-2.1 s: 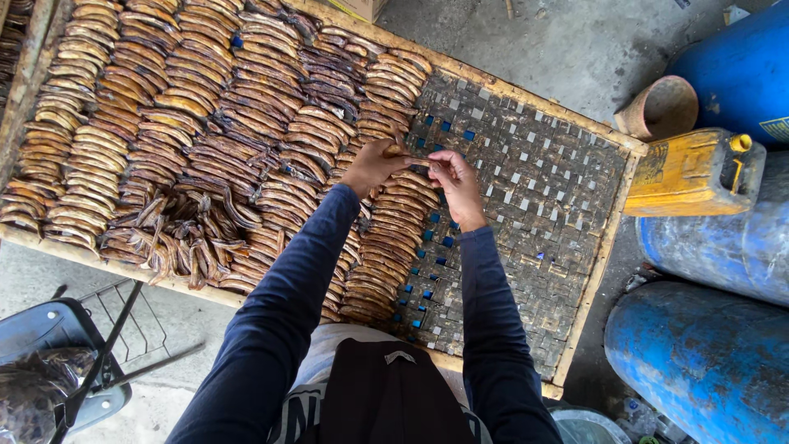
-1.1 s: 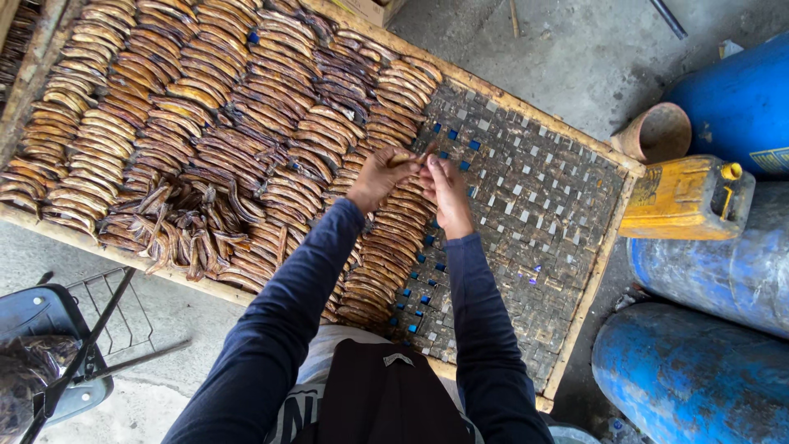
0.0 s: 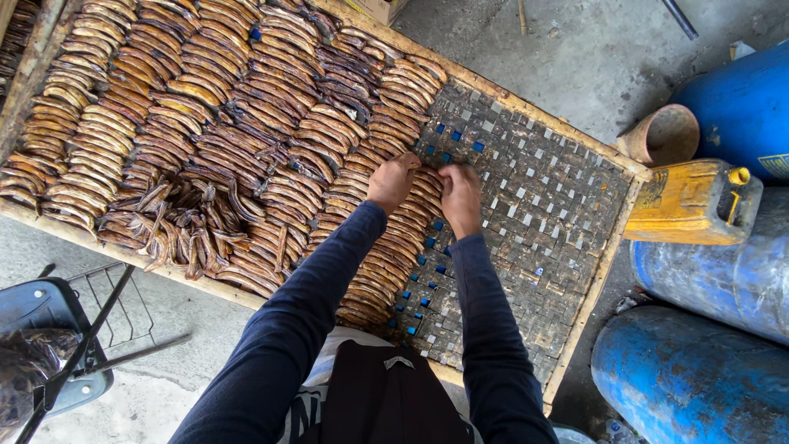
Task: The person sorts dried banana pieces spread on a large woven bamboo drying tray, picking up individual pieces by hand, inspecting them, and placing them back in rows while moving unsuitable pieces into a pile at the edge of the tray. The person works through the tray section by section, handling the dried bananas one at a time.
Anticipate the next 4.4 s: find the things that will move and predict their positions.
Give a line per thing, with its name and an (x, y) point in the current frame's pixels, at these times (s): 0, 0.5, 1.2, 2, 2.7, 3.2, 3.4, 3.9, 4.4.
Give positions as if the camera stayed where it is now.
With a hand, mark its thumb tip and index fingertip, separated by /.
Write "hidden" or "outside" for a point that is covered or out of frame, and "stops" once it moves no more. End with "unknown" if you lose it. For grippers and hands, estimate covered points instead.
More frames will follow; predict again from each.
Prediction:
bunch of dried banana strips: (169, 215) (169, 215) (169, 215) (169, 215) (169, 215) (195, 215) (187, 211) (168, 209) (208, 214)
golden dried banana strip: hidden (412, 166) (436, 165) stops
left hand: (412, 172)/(416, 159) (395, 124)/(418, 158) (420, 155)/(423, 147) (342, 210)/(337, 204) (231, 225)/(201, 215) (265, 217)/(230, 215) (240, 212)/(227, 205) (225, 195)/(222, 182) (256, 208)/(251, 200)
right hand: (448, 178)/(447, 175) (425, 171)/(426, 156) (459, 172)/(454, 168) (414, 170)/(416, 161) (259, 244)/(243, 231) (286, 217)/(279, 215) (297, 217)/(290, 215) (244, 204)/(242, 181) (349, 201)/(346, 192)

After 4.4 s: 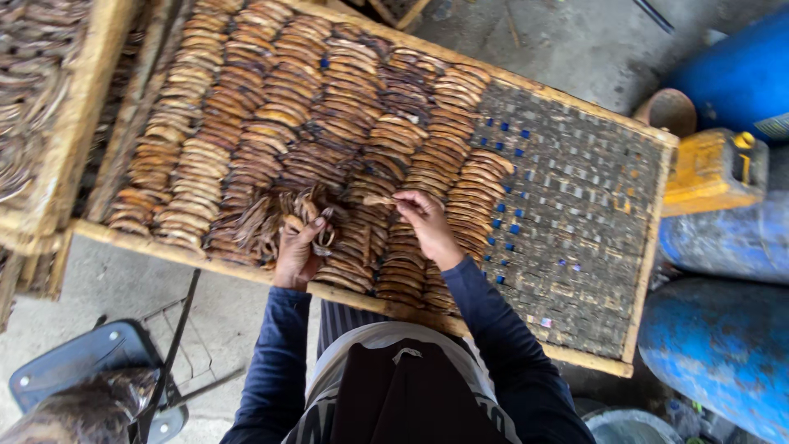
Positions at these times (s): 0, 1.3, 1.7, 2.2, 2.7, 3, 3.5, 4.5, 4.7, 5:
bunch of dried banana strips: (308, 216) (440, 167) (428, 169) (406, 181) (431, 163) (415, 155) (409, 156) (435, 146) (441, 146) (449, 141)
dried banana strip: (381, 200) (464, 156) (464, 160) hidden hidden hidden hidden hidden hidden hidden
left hand: (320, 221)/(314, 214) (427, 184)/(420, 177) (420, 190)/(412, 174) (406, 199)/(377, 185) (424, 185)/(411, 172) (413, 173)/(402, 167) (407, 176)/(392, 170) (432, 164)/(409, 158) (429, 159)/(412, 159) (431, 159)/(433, 159)
right hand: (400, 205)/(396, 197) (472, 165)/(472, 153) (478, 173)/(476, 162) (454, 163)/(466, 160) (453, 171)/(455, 165) (476, 164)/(477, 160) (475, 151)/(471, 144) (476, 172)/(459, 157) (473, 165)/(463, 158) (459, 163)/(463, 157)

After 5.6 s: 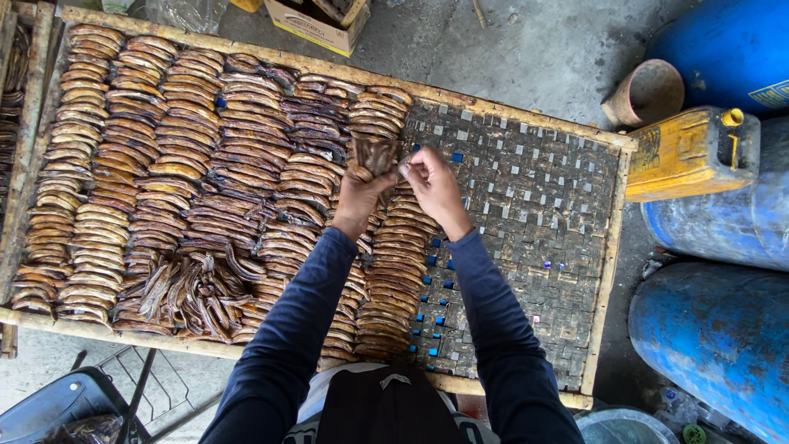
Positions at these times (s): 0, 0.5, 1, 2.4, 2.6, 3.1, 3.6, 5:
bunch of dried banana strips: (375, 158) (379, 146) (375, 128) (387, 141) (384, 145) (373, 141) (391, 145) (370, 135)
dried banana strip: hidden (403, 170) (418, 162) hidden hidden hidden hidden hidden
left hand: (391, 177)/(383, 158) (402, 164)/(392, 146) (399, 150)/(387, 126) (395, 140)/(399, 139) (394, 152)/(398, 141) (394, 159)/(380, 143) (397, 166)/(380, 148) (388, 142)/(388, 138)
right hand: (404, 168)/(412, 165) (402, 176)/(410, 171) (431, 170)/(436, 162) (399, 166)/(403, 147) (419, 163)/(414, 149) (420, 159)/(418, 154) (434, 170)/(424, 163) (423, 166)/(416, 144)

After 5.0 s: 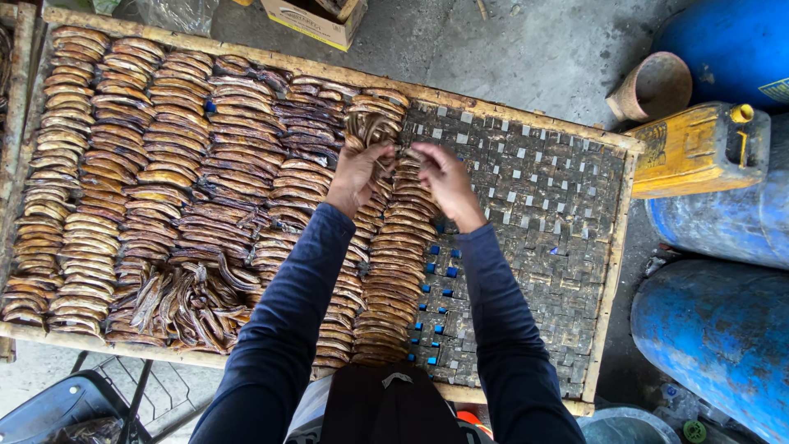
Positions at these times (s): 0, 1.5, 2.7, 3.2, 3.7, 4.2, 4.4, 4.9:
bunch of dried banana strips: (367, 136) (396, 139) (318, 121) (269, 203) (288, 205) (328, 198) (342, 199) (361, 181)
dried banana strip: (402, 152) (426, 160) (435, 162) stops
left hand: (386, 143)/(386, 139) (400, 163)/(386, 140) (322, 114)/(326, 111) (273, 197)/(279, 190) (291, 201)/(300, 198) (323, 193)/(338, 186) (335, 188)/(353, 189) (363, 174)/(377, 176)
right hand: (422, 167)/(415, 145) (449, 169)/(443, 164) (381, 172)/(391, 166) (379, 142)/(379, 142) (390, 138)/(374, 130) (403, 156)/(394, 149) (390, 165)/(386, 155) (380, 190)/(386, 178)

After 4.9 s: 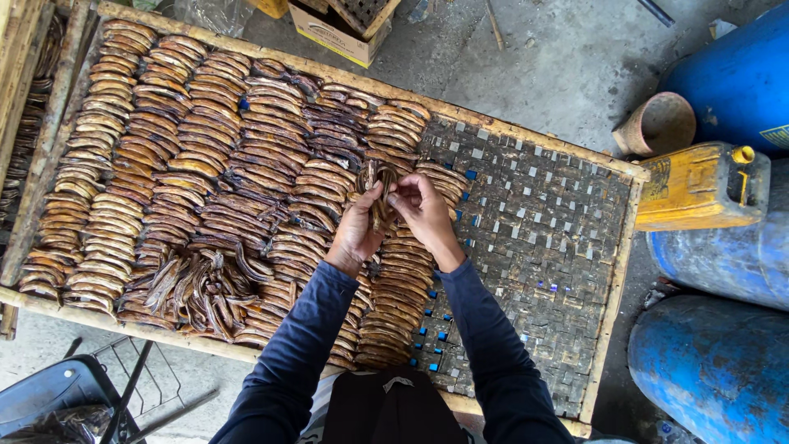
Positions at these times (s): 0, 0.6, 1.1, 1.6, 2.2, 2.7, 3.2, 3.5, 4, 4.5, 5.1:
bunch of dried banana strips: (376, 189) (369, 163) (397, 153) (401, 153) (395, 158) (401, 163) (391, 151) (395, 144) (394, 139) (400, 141) (390, 140)
thin dried banana strip: (388, 187) (416, 160) (429, 167) (440, 168) (440, 168) (440, 168) (440, 168) hidden hidden hidden hidden
left hand: (378, 182)/(392, 185) (392, 171)/(388, 175) (415, 165)/(416, 167) (417, 168)/(414, 164) (403, 155)/(408, 161) (411, 162)/(419, 164) (404, 154)/(403, 154) (414, 153)/(415, 158) (408, 156)/(400, 153) (413, 155)/(406, 153) (410, 154)/(406, 152)
right hand: (393, 199)/(399, 187) (443, 166)/(439, 163) (436, 170)/(435, 164) (455, 172)/(466, 164) (471, 172)/(469, 169) (421, 166)/(426, 154) (468, 152)/(474, 148) (440, 157)/(437, 145) (453, 169)/(448, 157) (456, 170)/(449, 163) (458, 175)/(439, 157)

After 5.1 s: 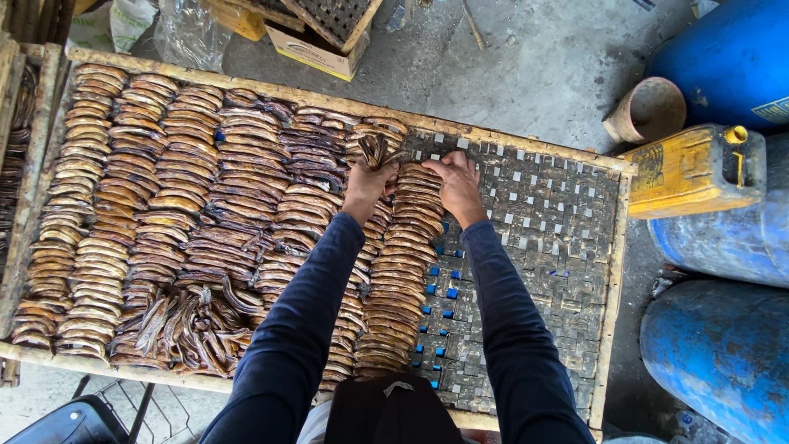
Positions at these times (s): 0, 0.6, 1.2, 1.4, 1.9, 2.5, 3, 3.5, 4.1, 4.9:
bunch of dried banana strips: (375, 153) (402, 163) (398, 172) (398, 174) (371, 148) (384, 144) (388, 154) (389, 166) (377, 141) (395, 139)
dried banana strip: hidden hidden hidden hidden hidden hidden hidden (403, 166) (417, 154) (425, 160)
left hand: (396, 165)/(392, 163) (403, 149)/(417, 151) (408, 161)/(411, 160) (407, 168)/(412, 165) (396, 158)/(391, 155) (398, 162)/(381, 146) (383, 132)/(403, 134) (384, 141)/(405, 142) (404, 144)/(396, 144) (405, 148)/(389, 140)
right hand: (447, 181)/(427, 165) (410, 177)/(419, 162) (406, 190)/(412, 169) (421, 185)/(423, 168) (424, 160)/(423, 152) (444, 171)/(442, 168) (400, 174)/(408, 157) (414, 166)/(413, 153) (433, 154)/(435, 147) (455, 154)/(453, 151)

